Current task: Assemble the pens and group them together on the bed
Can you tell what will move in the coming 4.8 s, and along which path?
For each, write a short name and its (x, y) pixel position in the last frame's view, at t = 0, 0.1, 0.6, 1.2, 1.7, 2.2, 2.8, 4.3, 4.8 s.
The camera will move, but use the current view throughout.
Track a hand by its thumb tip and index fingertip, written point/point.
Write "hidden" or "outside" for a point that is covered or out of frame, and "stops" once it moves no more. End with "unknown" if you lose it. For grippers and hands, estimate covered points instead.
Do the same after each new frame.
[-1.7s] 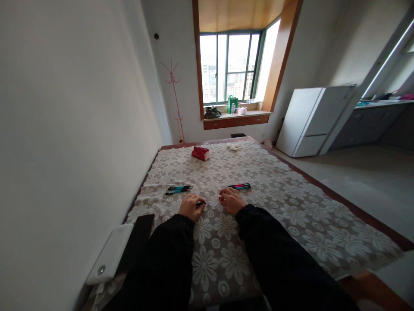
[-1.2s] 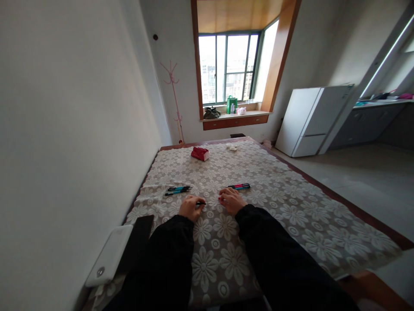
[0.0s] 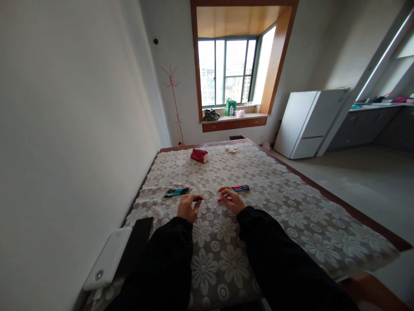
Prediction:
black pen grip section: (198, 199) (198, 198) (199, 200) (202, 204) (205, 210) (198, 204) (199, 207) (204, 210) hidden
left hand: (200, 201)/(202, 198) (200, 201)/(202, 198) (201, 203)/(203, 200) (204, 207)/(207, 204) (209, 211)/(213, 208) (201, 204)/(204, 202) (203, 207)/(206, 205) (202, 212)/(213, 204) (205, 210)/(213, 205)
right hand: (221, 198)/(221, 199) (220, 199)/(221, 199) (221, 201)/(220, 201) (218, 203)/(218, 204) (213, 209)/(213, 209) (218, 206)/(216, 206) (217, 203)/(216, 204) (216, 205)/(215, 205) (214, 206)/(213, 207)

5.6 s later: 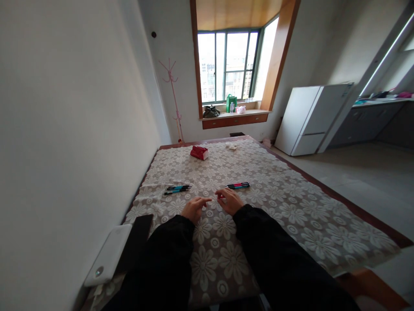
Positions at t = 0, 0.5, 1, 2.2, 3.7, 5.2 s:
red pen: (221, 197) (219, 200) (215, 203) (211, 203) (212, 204) (211, 199)
right hand: (219, 200)/(215, 195) (217, 201)/(216, 200) (215, 204)/(212, 203) (217, 204)/(213, 204) (215, 206)/(213, 204) (215, 201)/(217, 194)

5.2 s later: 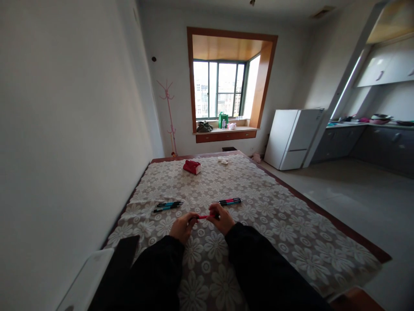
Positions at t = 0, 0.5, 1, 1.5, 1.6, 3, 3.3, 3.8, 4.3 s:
left hand: (196, 220)/(199, 217) (198, 221)/(201, 218) (198, 223)/(201, 221) (196, 220)/(198, 218) (196, 220)/(198, 217) (190, 212)/(189, 224) (189, 212)/(187, 224) (188, 212)/(184, 224) (183, 211)/(182, 224)

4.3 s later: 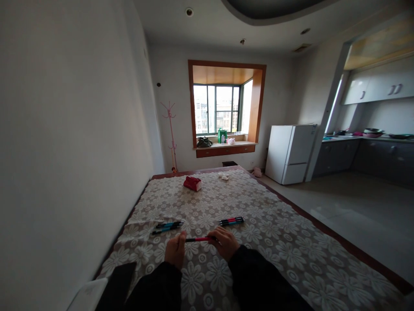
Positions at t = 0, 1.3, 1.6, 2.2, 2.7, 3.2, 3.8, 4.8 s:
red pen: (201, 239) (224, 229) (231, 226) stops
blue pen: (165, 230) (165, 230) (165, 230) (164, 231) (165, 231) (165, 236) (177, 230) (206, 242)
left hand: (183, 233)/(182, 248) (185, 232)/(186, 237) (181, 233)/(181, 232) (175, 237)/(174, 226) (172, 237)/(175, 226) (172, 238)/(175, 233) (184, 229)/(184, 222) (196, 243)/(194, 249)
right hand: (209, 241)/(209, 241) (233, 226)/(230, 225) (240, 225)/(238, 223) (243, 223)/(241, 222) (243, 221)/(242, 222) (244, 221)/(243, 222) (219, 233)/(218, 232) (215, 238)/(218, 246)

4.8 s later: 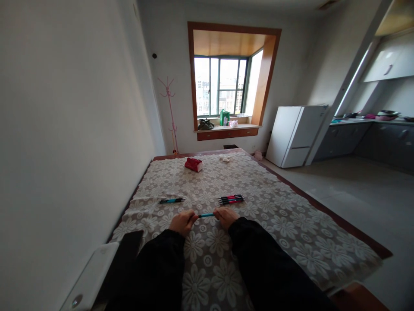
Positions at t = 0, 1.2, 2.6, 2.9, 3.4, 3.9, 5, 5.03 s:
left hand: (197, 216)/(194, 221) (198, 218)/(198, 217) (200, 218)/(200, 220) (200, 218)/(199, 221) (201, 219)/(199, 222) (199, 217)/(199, 219) (199, 220)/(202, 217) (199, 220)/(202, 217)
right hand: (214, 212)/(217, 219) (210, 218)/(209, 217) stops

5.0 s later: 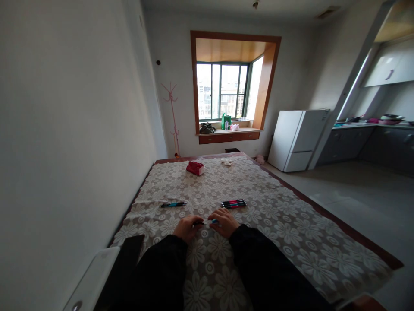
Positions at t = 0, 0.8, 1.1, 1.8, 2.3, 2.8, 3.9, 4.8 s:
left hand: (201, 225)/(204, 222) (195, 221)/(195, 218) (197, 224)/(199, 222) (198, 225)/(200, 224) (190, 227)/(198, 221) (190, 225)/(199, 223) (197, 226)/(199, 225) (198, 227)/(200, 226)
right hand: (210, 226)/(209, 221) (215, 224)/(213, 223) (214, 226)/(213, 225) (218, 223)/(217, 223) (217, 219)/(215, 218) (217, 216)/(214, 218) (217, 223)/(215, 223) (216, 223)/(215, 223)

